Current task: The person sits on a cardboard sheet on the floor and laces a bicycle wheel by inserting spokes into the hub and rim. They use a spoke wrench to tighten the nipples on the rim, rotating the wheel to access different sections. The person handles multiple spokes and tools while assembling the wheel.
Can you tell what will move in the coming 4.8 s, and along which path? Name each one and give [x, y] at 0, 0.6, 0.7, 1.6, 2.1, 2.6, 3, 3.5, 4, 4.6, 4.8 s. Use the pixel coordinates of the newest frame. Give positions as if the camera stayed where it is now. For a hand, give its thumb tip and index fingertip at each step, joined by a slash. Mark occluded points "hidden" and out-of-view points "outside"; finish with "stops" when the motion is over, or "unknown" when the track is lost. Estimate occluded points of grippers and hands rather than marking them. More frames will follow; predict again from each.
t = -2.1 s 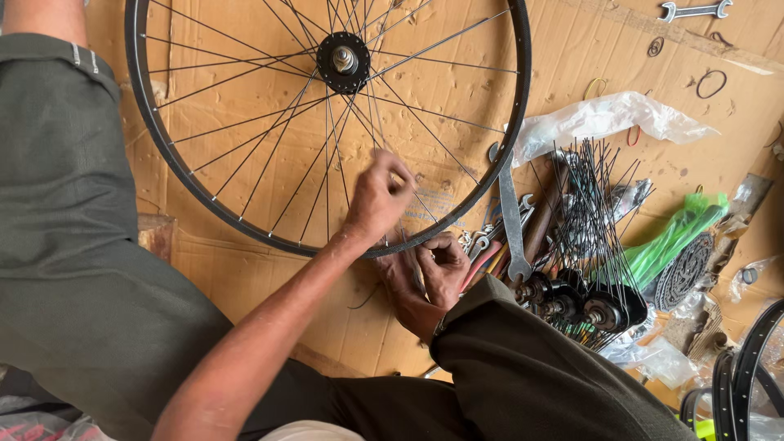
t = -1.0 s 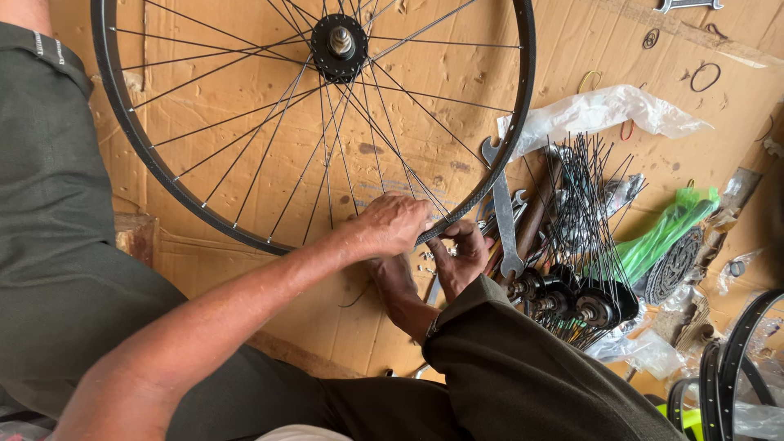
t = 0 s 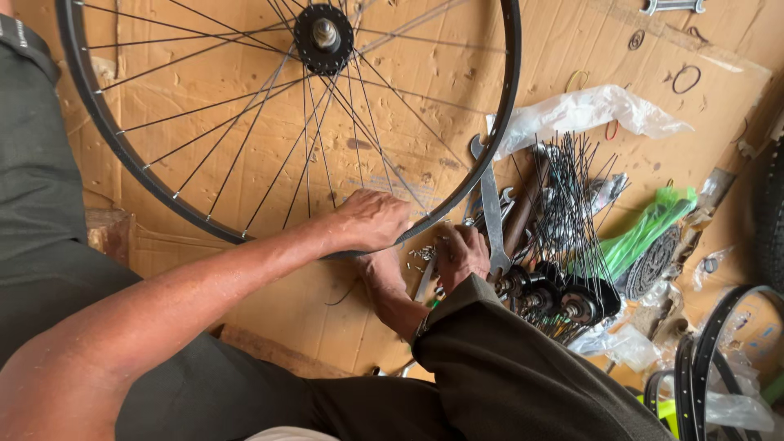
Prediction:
black spoked bicycle wheel: [322, 39] [306, 37] [308, 49] [308, 40] [312, 46] [312, 58] [308, 46] [300, 51] [304, 55] [313, 47] [315, 48]
left hand: [406, 220]/[396, 216] [371, 211]/[381, 190] [396, 209]/[399, 200] [422, 217]/[411, 213] [424, 216]/[410, 216] [419, 224]/[407, 220] [362, 70]/[366, 31] [376, 160]/[386, 145] [387, 206]/[384, 194] [419, 222]/[406, 216] [420, 222]/[408, 217]
right hand: [439, 241]/[443, 227] [426, 232]/[426, 229] [421, 236]/[423, 233] [427, 229]/[442, 228] [425, 238]/[439, 231] [420, 241]/[443, 205] [369, 256]/[367, 232] [432, 240]/[436, 232] [402, 250]/[400, 246] [414, 245]/[426, 244] [417, 244]/[429, 246]

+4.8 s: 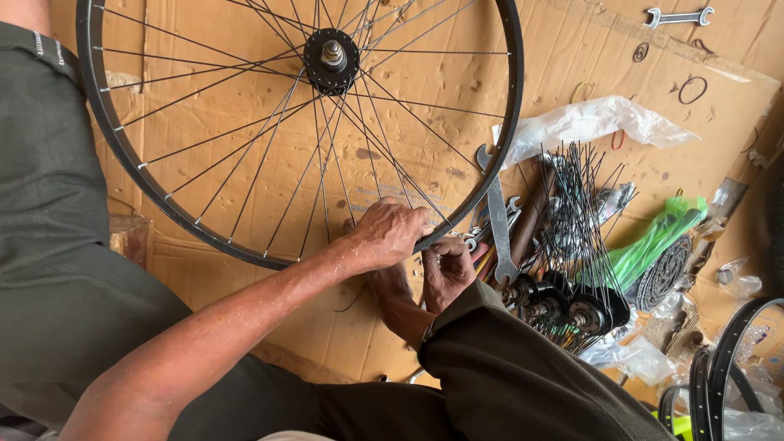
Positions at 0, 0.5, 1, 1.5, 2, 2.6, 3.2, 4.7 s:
left hand: [428, 230]/[417, 225] [428, 230]/[414, 226] [421, 227]/[410, 224] [409, 232]/[398, 227] [372, 249]/[375, 217] [411, 226]/[405, 224] [422, 225]/[409, 223] [359, 66]/[375, 24]
right hand: [425, 252]/[437, 253] [422, 251]/[433, 250] [422, 252]/[437, 246] [418, 260]/[415, 248] [425, 243]/[433, 243] [419, 248]/[431, 237] [425, 242]/[438, 238] [367, 267]/[354, 238]

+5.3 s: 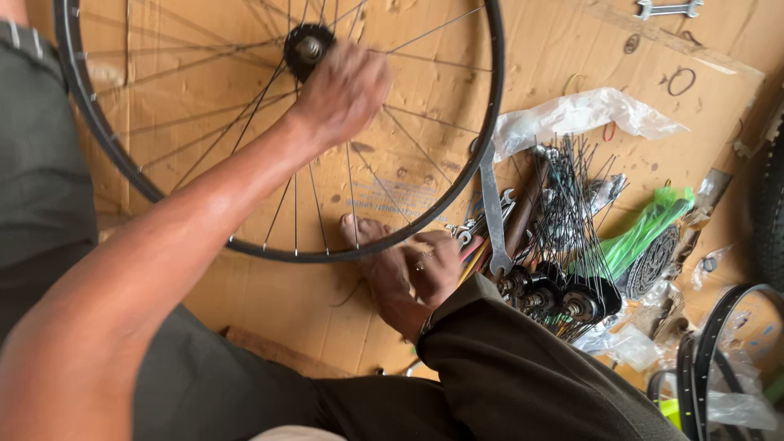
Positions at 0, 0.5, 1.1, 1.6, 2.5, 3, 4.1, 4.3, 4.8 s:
left hand: [371, 85]/[375, 76] [372, 179]/[363, 158] [415, 221]/[403, 214] [431, 214]/[418, 211] [420, 217]/[409, 216] [391, 237]/[385, 235] [421, 216]/[413, 213] stops
right hand: [402, 256]/[400, 244] [422, 247]/[422, 239] [420, 236]/[423, 236] [428, 233]/[439, 226] [457, 228]/[458, 225] [445, 232]/[450, 230] [428, 233]/[438, 235] stops

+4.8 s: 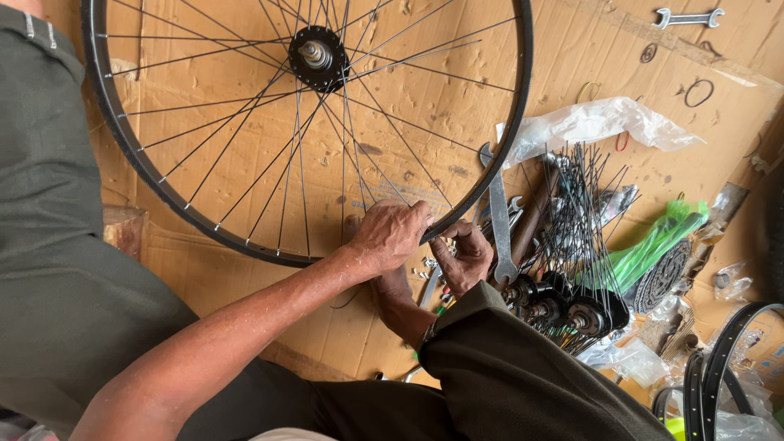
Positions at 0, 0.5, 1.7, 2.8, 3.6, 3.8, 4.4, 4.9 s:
left hand: [428, 222]/[421, 217] [426, 226]/[415, 221] [369, 158]/[379, 113] [415, 228]/[408, 223] [424, 219]/[416, 216] [422, 220]/[416, 216] [427, 223]/[416, 218] [414, 224]/[400, 221]
right hand: [433, 241]/[443, 238] [425, 242]/[437, 240] [400, 252]/[399, 245] [422, 245]/[433, 244] [428, 239]/[438, 238] [425, 239]/[437, 240] [421, 244]/[432, 244] [464, 239]/[466, 234]

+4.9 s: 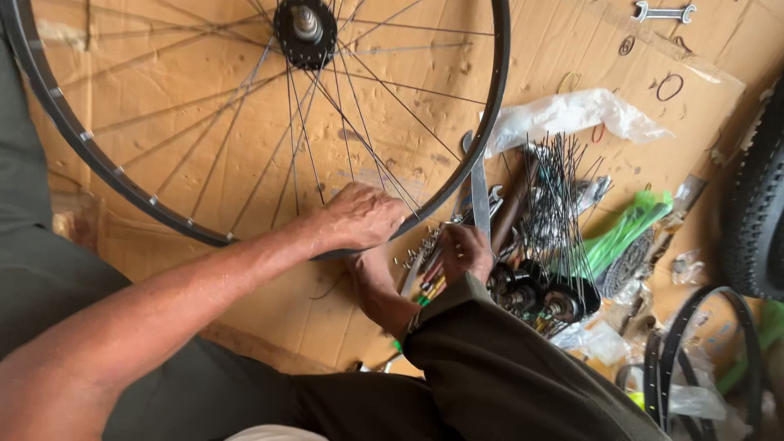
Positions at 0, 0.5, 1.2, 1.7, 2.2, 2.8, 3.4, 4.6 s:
right hand: [447, 237]/[449, 231] [416, 241]/[420, 236] [400, 246]/[412, 245] [405, 243]/[416, 241] [405, 234]/[420, 232] [396, 242]/[411, 241] [396, 243]/[411, 241] [395, 241]/[405, 239]

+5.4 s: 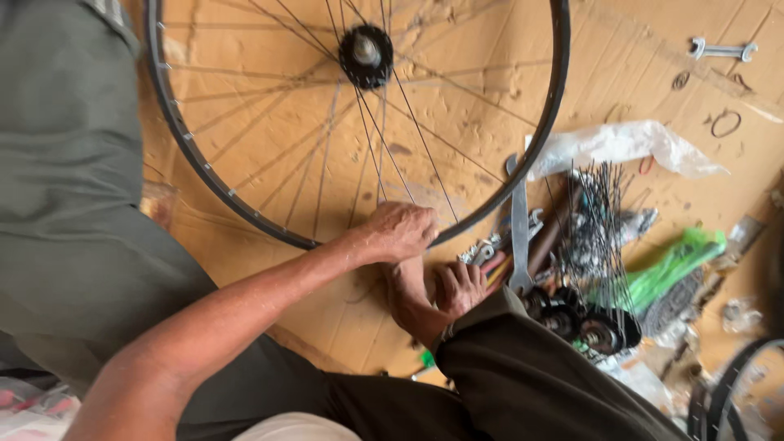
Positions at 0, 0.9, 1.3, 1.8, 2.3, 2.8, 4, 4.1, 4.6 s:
left hand: [436, 230]/[425, 224] [406, 119]/[428, 72] [414, 82]/[401, 79] [432, 155]/[428, 126] [445, 222]/[434, 218] [445, 221]/[439, 213] [443, 222]/[432, 220] stops
right hand: [435, 262]/[436, 259] [446, 237]/[463, 232] [447, 238]/[462, 231] [441, 240]/[459, 233] [439, 241]/[460, 231] [447, 237]/[461, 232] [448, 249]/[458, 247] [446, 241]/[458, 241] [462, 236]/[465, 231]

